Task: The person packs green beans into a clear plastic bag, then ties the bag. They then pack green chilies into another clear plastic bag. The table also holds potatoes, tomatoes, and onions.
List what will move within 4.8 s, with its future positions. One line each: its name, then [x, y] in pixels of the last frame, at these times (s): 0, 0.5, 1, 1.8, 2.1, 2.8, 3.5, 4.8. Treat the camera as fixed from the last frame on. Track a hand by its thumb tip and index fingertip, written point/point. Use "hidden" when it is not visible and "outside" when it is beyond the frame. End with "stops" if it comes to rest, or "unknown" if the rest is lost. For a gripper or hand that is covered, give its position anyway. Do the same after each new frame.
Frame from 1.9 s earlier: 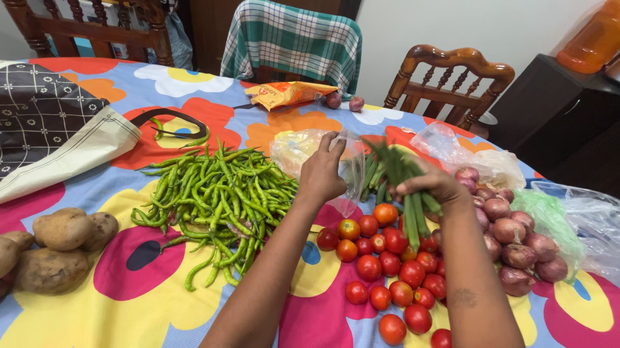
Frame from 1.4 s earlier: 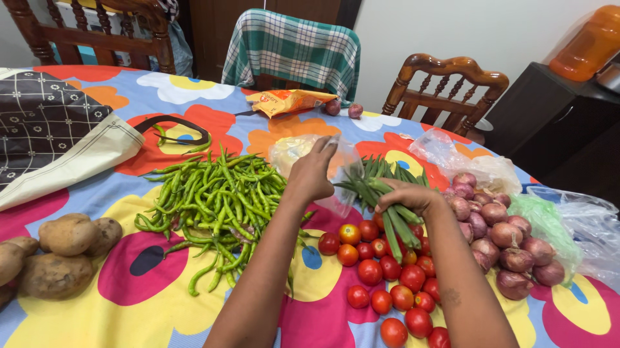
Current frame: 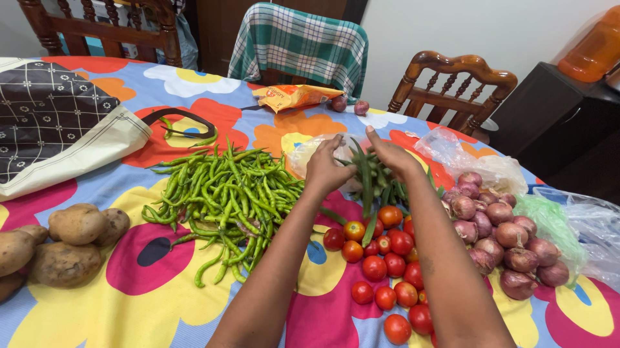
clear plastic bag: [316, 159] [327, 161] [320, 155] [340, 142] [350, 148] [355, 162] [343, 154] [349, 160]
large bunch of okra: [369, 174] [362, 173] [348, 168] [340, 150] [347, 156] [365, 170] hidden hidden
left hand: [353, 167]/[339, 135] [348, 173]/[338, 144] [335, 160]/[321, 132] [331, 150]/[309, 113] [340, 158]/[323, 117] [347, 163]/[331, 121] [335, 154]/[309, 118] [344, 157]/[318, 116]
right hand: [373, 131]/[371, 151] [361, 176]/[370, 159] [349, 151]/[348, 149] [379, 138]/[374, 142] [391, 135]/[390, 137] [381, 200]/[386, 202] [336, 219]/[338, 209] [385, 169]/[392, 171]

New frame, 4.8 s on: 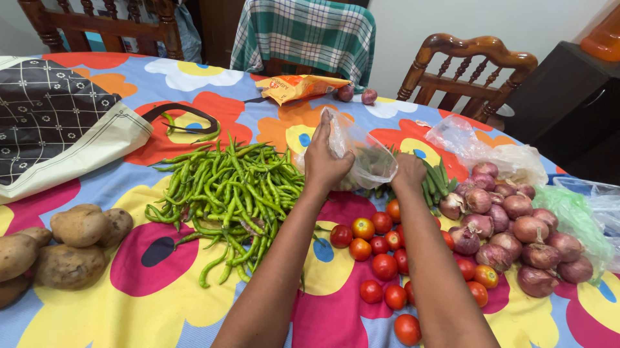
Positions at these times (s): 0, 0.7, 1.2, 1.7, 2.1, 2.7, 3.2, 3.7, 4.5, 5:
clear plastic bag: [356, 155] [359, 155] [359, 155] [359, 157] [343, 147] [340, 143] [350, 151] [352, 152] [347, 132] [345, 142]
small bunch of okra: hidden hidden [399, 167] [437, 134] [366, 137] [349, 159] hidden hidden hidden hidden
small bunch of okra: hidden hidden hidden hidden hidden hidden [384, 183] [397, 167] [343, 140] hidden
left hand: [350, 152]/[322, 109] [354, 156]/[330, 111] [354, 158]/[330, 113] [354, 158]/[330, 112] [355, 157]/[338, 108] [337, 142]/[301, 101] [345, 148]/[313, 106] [346, 150]/[317, 107] [344, 144]/[322, 98] [335, 134]/[312, 90]
right hand: [394, 162]/[401, 164] [379, 172]/[396, 163] [378, 176]/[394, 169] [436, 124]/[446, 124] [355, 143]/[361, 128] [380, 142]/[366, 135] [374, 173]/[386, 171] [389, 156]/[403, 160] [351, 159]/[338, 135] [384, 151]/[374, 146]

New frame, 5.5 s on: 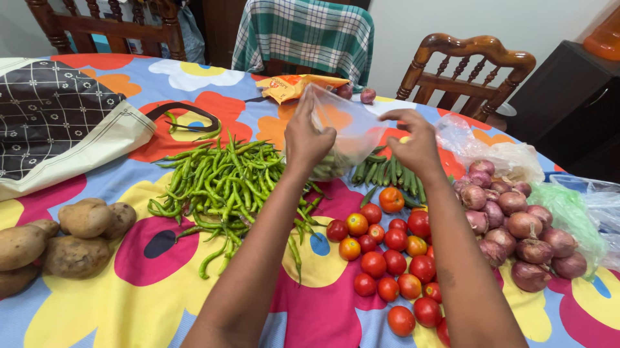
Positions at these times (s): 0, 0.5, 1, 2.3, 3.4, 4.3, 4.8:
clear plastic bag: [341, 133] [340, 142] [341, 141] [343, 144] [328, 141] [331, 143] [336, 141]
small okra pod: [368, 196] [362, 197] [402, 119] hidden hidden hidden hidden
handful of okra: hidden [398, 171] [398, 171] [398, 163] [359, 129] hidden hidden
left hand: [329, 126]/[308, 80] [328, 144]/[304, 100] [331, 145]/[307, 100] [338, 150]/[315, 102] [328, 150]/[306, 101] [336, 153]/[337, 99] [340, 151]/[324, 99]
right hand: [391, 137]/[386, 126] [374, 195]/[358, 192] [394, 129]/[398, 119] [381, 173]/[412, 159] [346, 143]/[356, 111] [329, 161]/[331, 135] [341, 162]/[333, 156]

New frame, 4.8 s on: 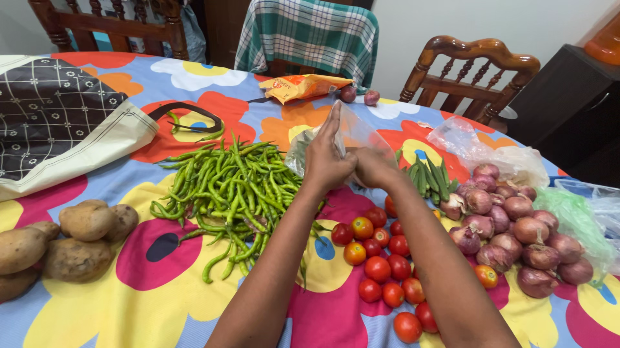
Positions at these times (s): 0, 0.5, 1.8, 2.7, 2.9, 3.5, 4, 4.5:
clear plastic bag: [347, 143] [359, 153] [358, 154] [332, 147] [332, 146] [339, 146] [346, 147] [353, 154]
handful of okra: [428, 178] [428, 177] [433, 158] [352, 144] [349, 139] [347, 147] [353, 152] [360, 158]
left hand: [350, 154]/[335, 101] [360, 160]/[339, 108] [359, 162]/[338, 111] [349, 154]/[332, 99] [344, 157]/[332, 102] [335, 153]/[322, 102] [338, 154]/[338, 103] [346, 154]/[329, 105]
right hand: [350, 165]/[341, 158] [425, 171]/[437, 169] [419, 169]/[440, 154] [352, 172]/[348, 132] [347, 154]/[346, 121] [357, 164]/[350, 133] [345, 167]/[338, 139] [399, 138]/[391, 133]

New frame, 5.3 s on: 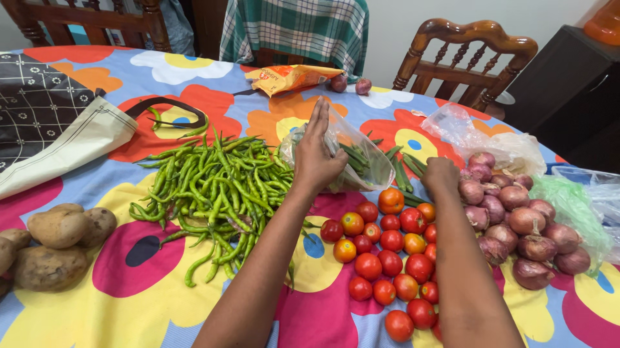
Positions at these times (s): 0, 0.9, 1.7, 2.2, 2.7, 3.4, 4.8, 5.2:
clear plastic bag: [347, 151] [349, 157] [343, 155] [332, 153] [346, 157] [345, 154] [344, 153] [340, 150]
small bunch of okra: [417, 166] [415, 154] [411, 124] [351, 153] [350, 157] hidden hidden hidden
single okra pod: hidden hidden [415, 172] [415, 172] [415, 172] [406, 131] hidden hidden
single okra pod: hidden hidden hidden [449, 183] hidden hidden [433, 156] [352, 143]
right hand: [429, 175]/[429, 169] [413, 167]/[421, 155] [401, 127]/[404, 119] [349, 169]/[342, 136] [397, 139]/[383, 137] [406, 140]/[408, 126] [432, 155]/[445, 147] [361, 152]/[358, 142]

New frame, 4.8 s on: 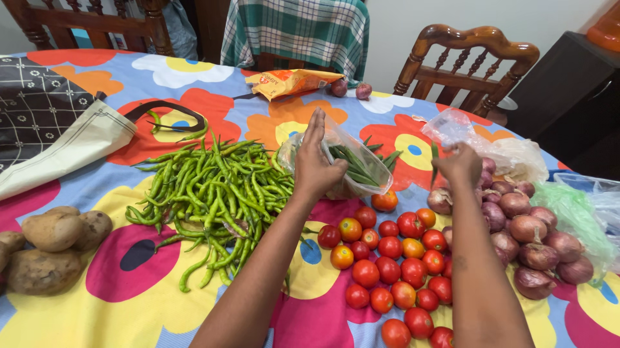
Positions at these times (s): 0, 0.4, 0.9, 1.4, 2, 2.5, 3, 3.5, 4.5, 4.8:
clear plastic bag: [343, 159] [338, 156] [339, 154] [338, 155] [337, 156] [340, 158] [330, 163] [335, 153] [308, 150] [314, 142]
single okra pod: [434, 162] [351, 149] hidden hidden hidden hidden hidden hidden hidden hidden
bunch of long okra: [386, 158] [385, 161] [385, 163] [383, 155] [381, 152] [420, 124] [343, 139] [348, 128] [318, 138] [325, 132]
left hand: [339, 163]/[320, 111] [346, 158]/[330, 101] [331, 148]/[301, 97] [330, 151]/[303, 101] [333, 153]/[306, 102] [338, 157]/[317, 100] [335, 154]/[315, 102] [338, 131]/[332, 82] [288, 131]/[275, 80] [299, 121]/[284, 71]
right hand: [434, 161]/[446, 153] [360, 158]/[357, 148] [375, 161]/[394, 157] [359, 155]/[373, 152] [366, 159]/[386, 145] [410, 140]/[434, 97] [346, 174]/[339, 138] [372, 154]/[346, 129] [343, 135]/[364, 142] [364, 124]/[365, 137]

